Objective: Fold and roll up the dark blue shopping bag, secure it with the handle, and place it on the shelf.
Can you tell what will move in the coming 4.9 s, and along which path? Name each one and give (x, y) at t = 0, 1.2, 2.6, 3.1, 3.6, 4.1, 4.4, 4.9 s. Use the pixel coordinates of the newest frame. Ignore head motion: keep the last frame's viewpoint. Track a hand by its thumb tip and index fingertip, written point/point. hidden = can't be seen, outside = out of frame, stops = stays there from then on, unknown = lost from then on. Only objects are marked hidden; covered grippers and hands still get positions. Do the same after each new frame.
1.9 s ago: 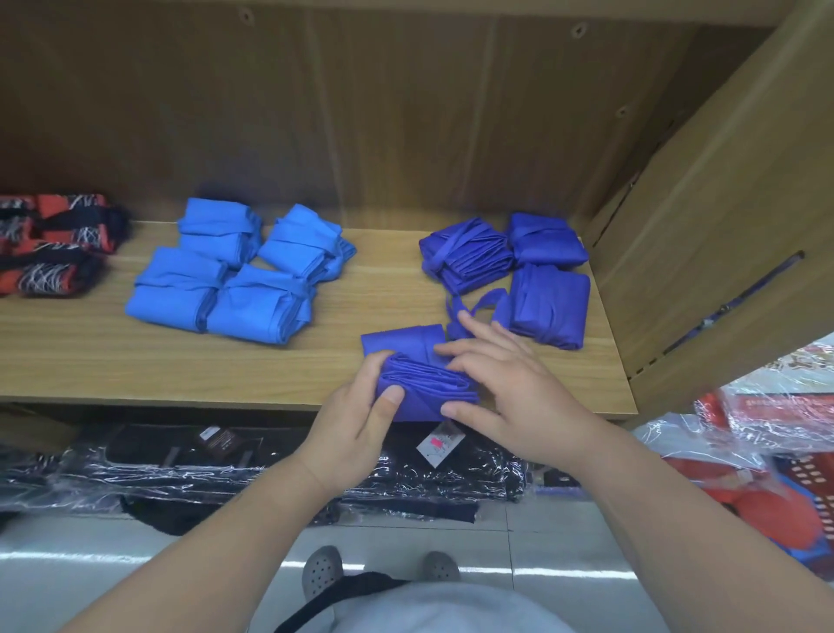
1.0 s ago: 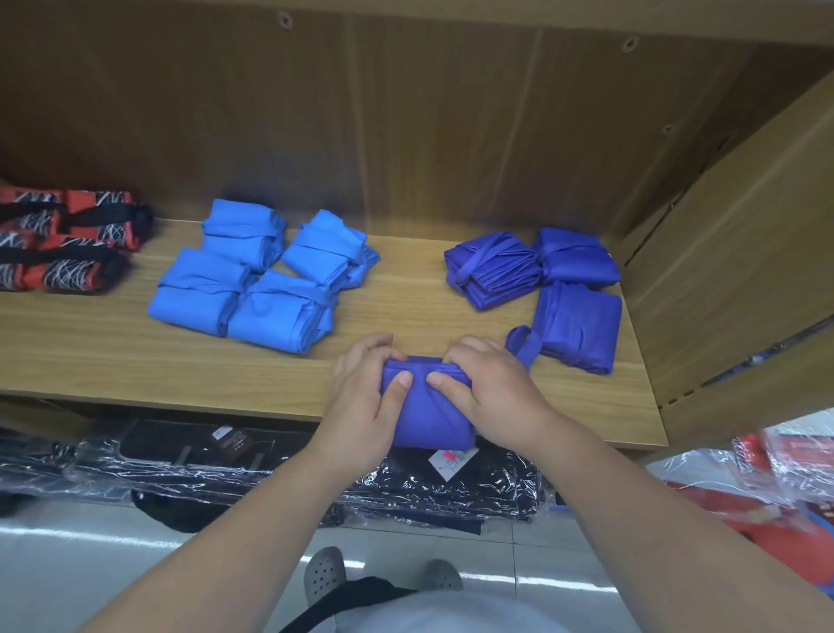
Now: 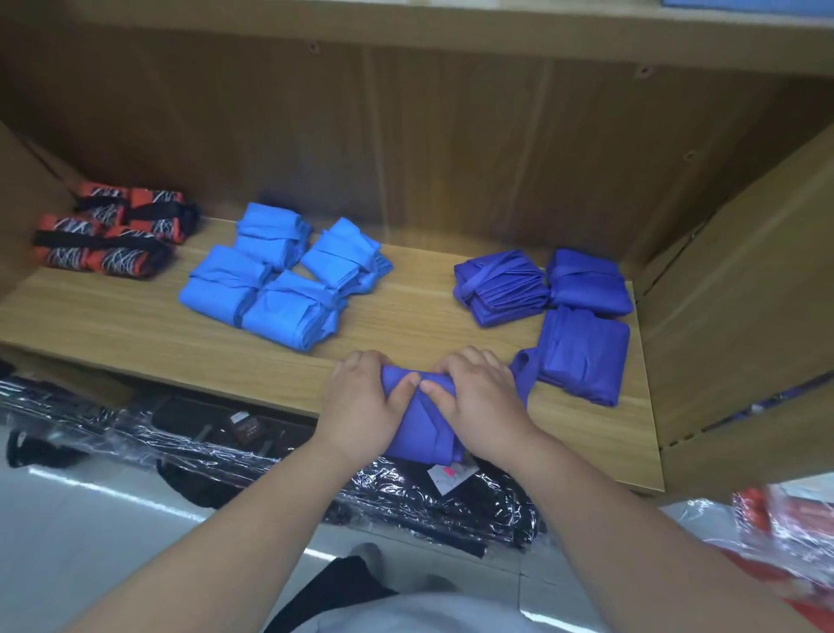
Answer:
dark blue shopping bag: (424, 416) (370, 322) (344, 329) (324, 306) (346, 283) (383, 316) (410, 369) (445, 367)
left hand: (412, 373)/(391, 376) (369, 302)/(372, 290) (335, 302)/(353, 290) (323, 284)/(337, 276) (349, 272)/(354, 260) (387, 298)/(394, 280) (416, 361)/(402, 348) (437, 358)/(462, 355)
right hand: (424, 381)/(437, 381) (427, 376)/(442, 347) (409, 375)/(406, 349) (484, 310)/(496, 332) (424, 318)/(441, 343) (523, 260)/(466, 280) (569, 293)/(470, 331) (530, 309)/(458, 332)

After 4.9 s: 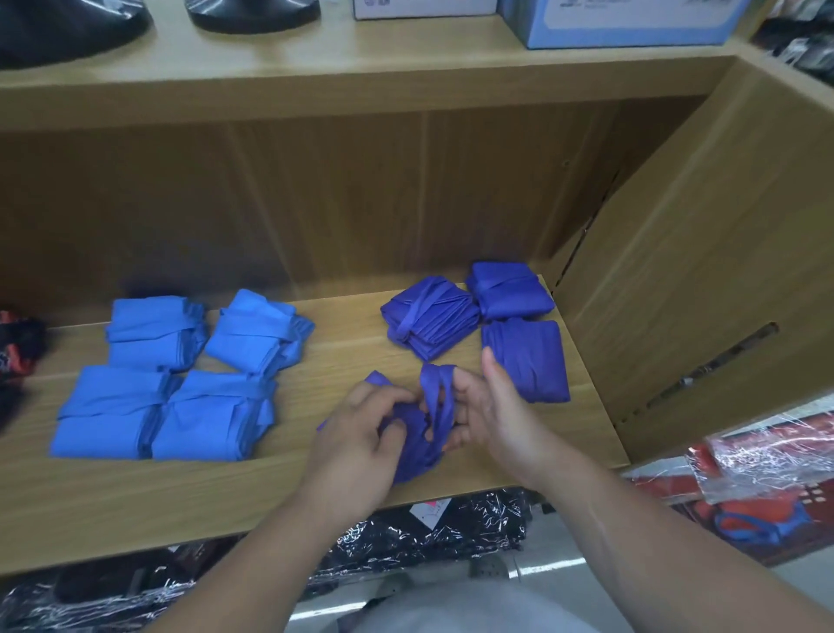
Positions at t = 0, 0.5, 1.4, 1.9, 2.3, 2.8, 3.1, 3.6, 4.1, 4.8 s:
dark blue shopping bag: (410, 428) (396, 429) (404, 426) (394, 410) (357, 418) (366, 416) (367, 436) (364, 411) (376, 405) (356, 433)
left hand: (400, 422)/(422, 406) (394, 402)/(394, 435) (373, 397)/(383, 415) (364, 397)/(378, 416) (326, 402)/(342, 416) (342, 391)/(352, 380) (352, 394)/(359, 395) (349, 364)/(369, 355) (368, 378)/(364, 385) (328, 389)/(331, 399)
right hand: (477, 346)/(411, 384) (447, 373)/(433, 401) (430, 398)/(412, 410) (419, 369)/(411, 383) (372, 395)/(385, 410) (376, 375)/(395, 404) (383, 383)/(398, 410) (384, 368)/(395, 376) (391, 341)/(407, 366) (368, 362)/(383, 383)

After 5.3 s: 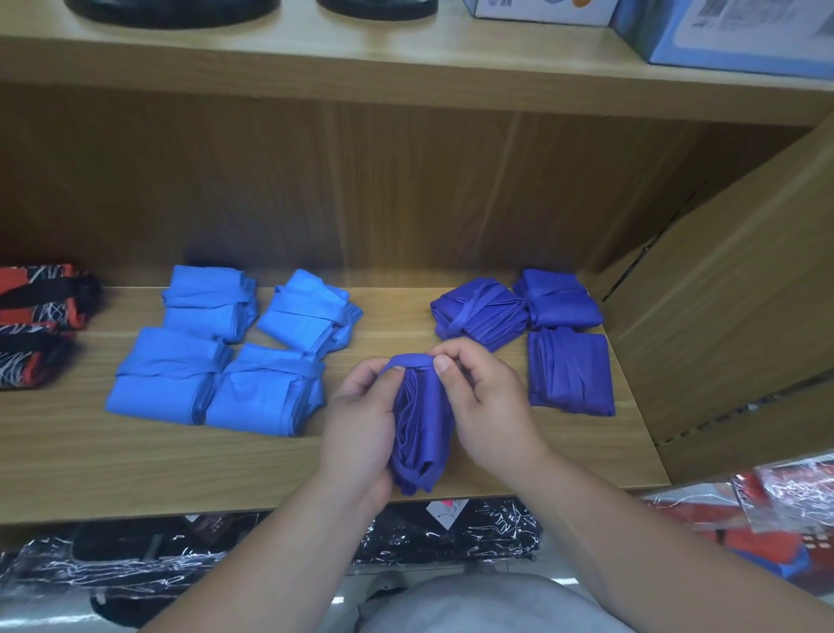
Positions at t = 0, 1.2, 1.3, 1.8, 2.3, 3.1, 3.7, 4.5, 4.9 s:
dark blue shopping bag: (420, 422) (429, 441) (440, 423) (438, 421) (431, 395) (449, 388) (501, 395) (488, 372) (509, 363)
left hand: (404, 370)/(415, 368) (435, 390)/(427, 399) (426, 388)/(432, 380) (418, 370)/(441, 379) (416, 366)/(403, 329) (458, 377)/(429, 344) (490, 392)/(486, 327) (522, 373)/(478, 317) (523, 390)/(496, 326)
right hand: (438, 357)/(427, 367) (452, 366)/(450, 383) (461, 354)/(457, 372) (458, 352)/(454, 375) (458, 342)/(443, 350) (468, 368)/(461, 378) (543, 373)/(549, 351) (574, 393)/(556, 360) (555, 375)/(589, 336)

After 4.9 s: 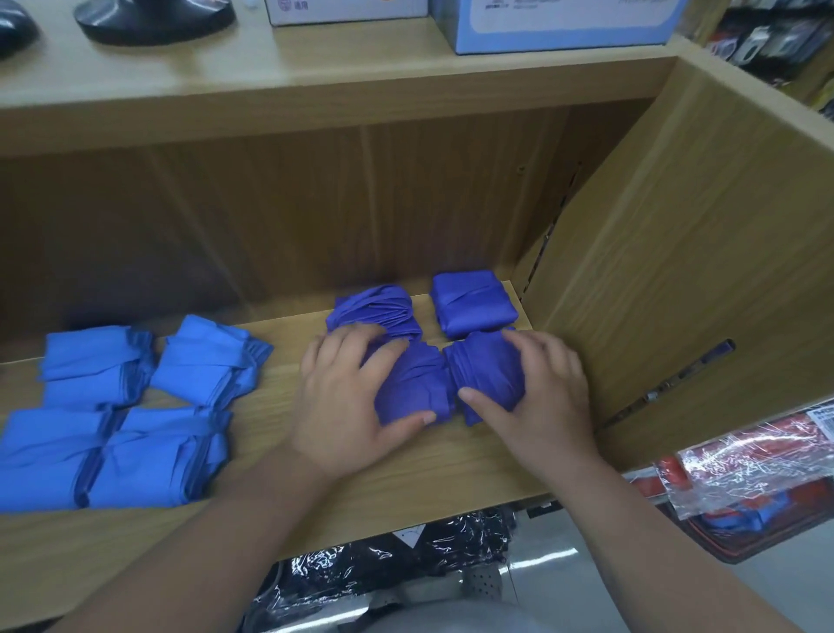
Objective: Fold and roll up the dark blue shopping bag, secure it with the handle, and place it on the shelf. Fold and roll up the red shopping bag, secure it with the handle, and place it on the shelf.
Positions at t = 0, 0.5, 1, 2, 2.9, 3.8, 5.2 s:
dark blue shopping bag: (414, 382) (400, 399) (393, 390) stops
dark blue shopping bag: (486, 372) (491, 375) (463, 376) (487, 368) stops
light blue folded bag: (50, 458) (50, 458) (50, 458) (67, 453) (95, 439) hidden hidden
light blue folded bag: (159, 456) (159, 456) (159, 456) (154, 458) (185, 433) stops
light blue folded bag: (210, 362) (210, 362) (210, 362) (192, 354) (177, 349) (192, 352) (192, 352)
left hand: (432, 409)/(401, 344) (405, 443)/(379, 388) (409, 413)/(376, 326) (68, 507)/(42, 410) (98, 487)/(71, 384) (565, 601)/(508, 516) (829, 448)/(795, 422)
right hand: (466, 386)/(501, 336) (501, 410)/(494, 352) (463, 387)/(463, 328) (110, 497)/(170, 372) (151, 425)/(154, 368) outside/(636, 590) outside

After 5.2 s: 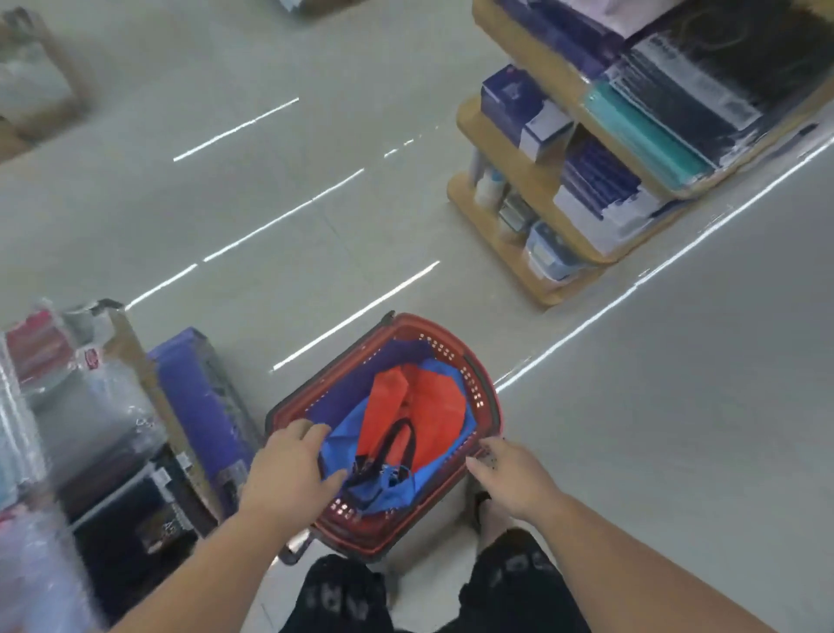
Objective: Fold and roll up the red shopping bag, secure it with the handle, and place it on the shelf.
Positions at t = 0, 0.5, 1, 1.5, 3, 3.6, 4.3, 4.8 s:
red shopping bag with black handles: (413, 415) (417, 407) (418, 419) (375, 363) hidden hidden hidden hidden
left hand: (345, 475)/(328, 436) (399, 395)/(375, 370) (396, 395)/(378, 371) (314, 363)/(320, 362) unknown
right hand: (466, 460)/(473, 453) (438, 401)/(462, 393) (444, 399)/(445, 400) (431, 353)/(426, 358) unknown

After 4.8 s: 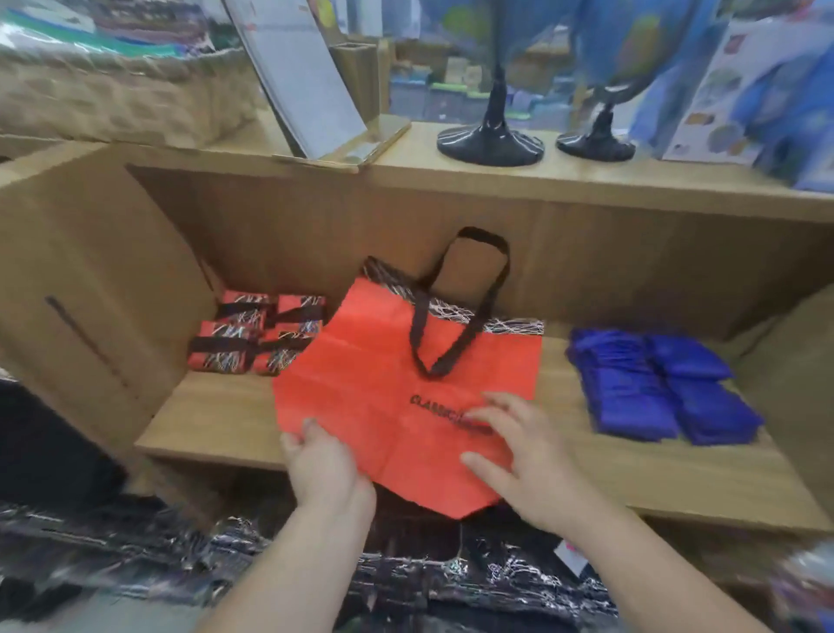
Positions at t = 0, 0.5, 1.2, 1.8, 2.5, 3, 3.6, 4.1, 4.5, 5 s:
red shopping bag with black handles: (414, 398) (445, 399) (480, 406) (487, 402) (481, 407) (502, 422) (506, 436) (496, 434) (492, 431) (491, 444)
left hand: (309, 419)/(318, 418) (358, 446)/(342, 401) (408, 480)/(412, 454) (395, 432)/(390, 450) (410, 451)/(399, 445) (413, 490)/(414, 470) (407, 472)/(417, 467) (409, 446)/(404, 441) (405, 432)/(398, 432) (399, 447)/(394, 430)
right hand: (464, 454)/(464, 419) (506, 489)/(498, 448) (574, 519)/(554, 466) (577, 443)/(602, 463) (565, 466)/(552, 453) (605, 495)/(586, 475) (539, 464)/(508, 416) (560, 337)/(553, 333) (571, 447)/(566, 428) (559, 467)/(560, 448)

